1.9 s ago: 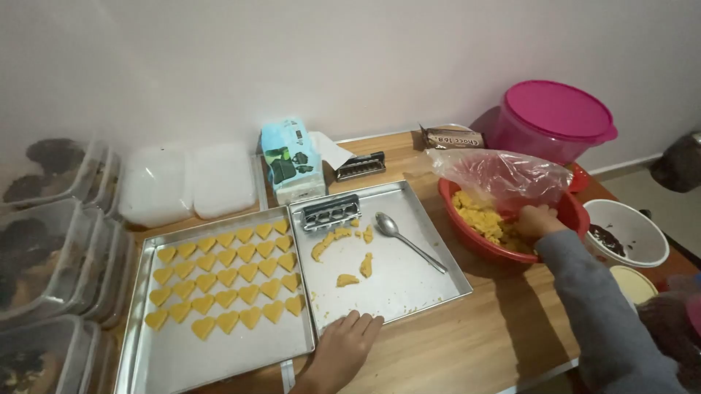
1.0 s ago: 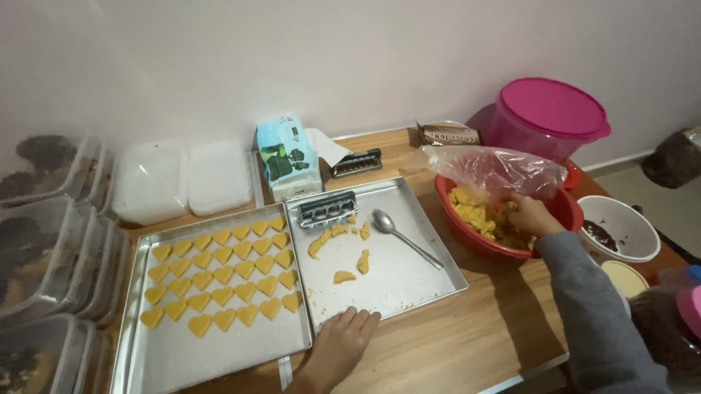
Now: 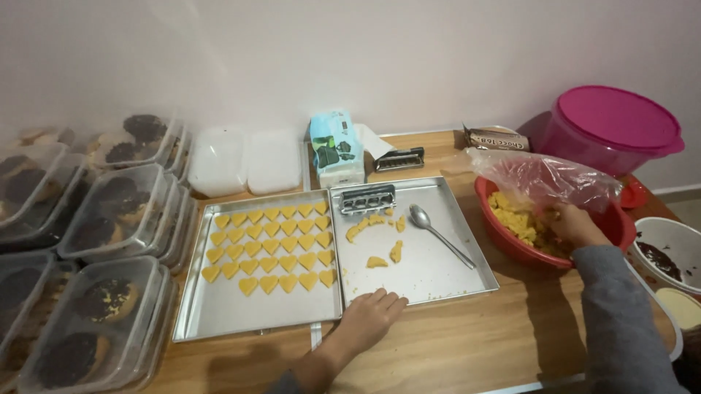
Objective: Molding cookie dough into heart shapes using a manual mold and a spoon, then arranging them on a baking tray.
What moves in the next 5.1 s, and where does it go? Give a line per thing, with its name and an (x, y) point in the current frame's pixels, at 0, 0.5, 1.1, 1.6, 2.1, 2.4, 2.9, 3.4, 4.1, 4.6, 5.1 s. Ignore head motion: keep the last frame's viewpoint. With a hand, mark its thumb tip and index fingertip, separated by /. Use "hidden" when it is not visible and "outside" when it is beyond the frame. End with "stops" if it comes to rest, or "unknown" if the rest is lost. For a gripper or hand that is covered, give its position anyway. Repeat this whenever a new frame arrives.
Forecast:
left hand: (386, 309)/(403, 301) (384, 306)/(397, 305) (381, 306)/(398, 303) (383, 305)/(397, 305) (383, 305)/(399, 303) (385, 306)/(399, 302) (383, 304)/(398, 304) (385, 305)/(399, 302) (384, 307)/(402, 300) (382, 300)/(390, 307) (387, 298)/(395, 302)

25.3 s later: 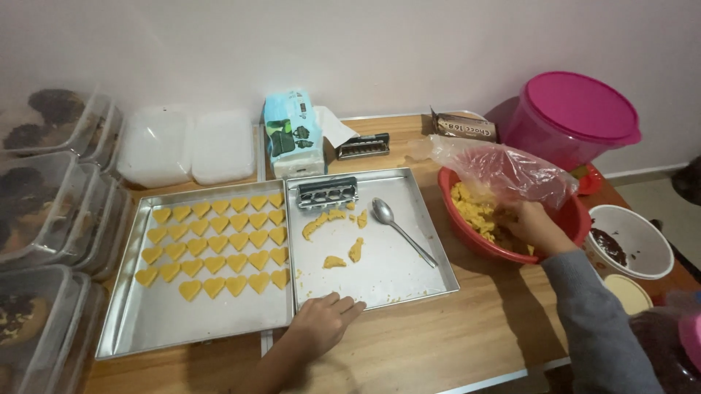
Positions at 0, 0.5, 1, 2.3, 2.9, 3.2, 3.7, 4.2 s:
handful of yellow cookie dough: (508, 217) (440, 217) (358, 243) stops
right hand: (499, 221)/(494, 218) (455, 218)/(440, 207) (365, 237)/(357, 240) (361, 240)/(357, 243) stops

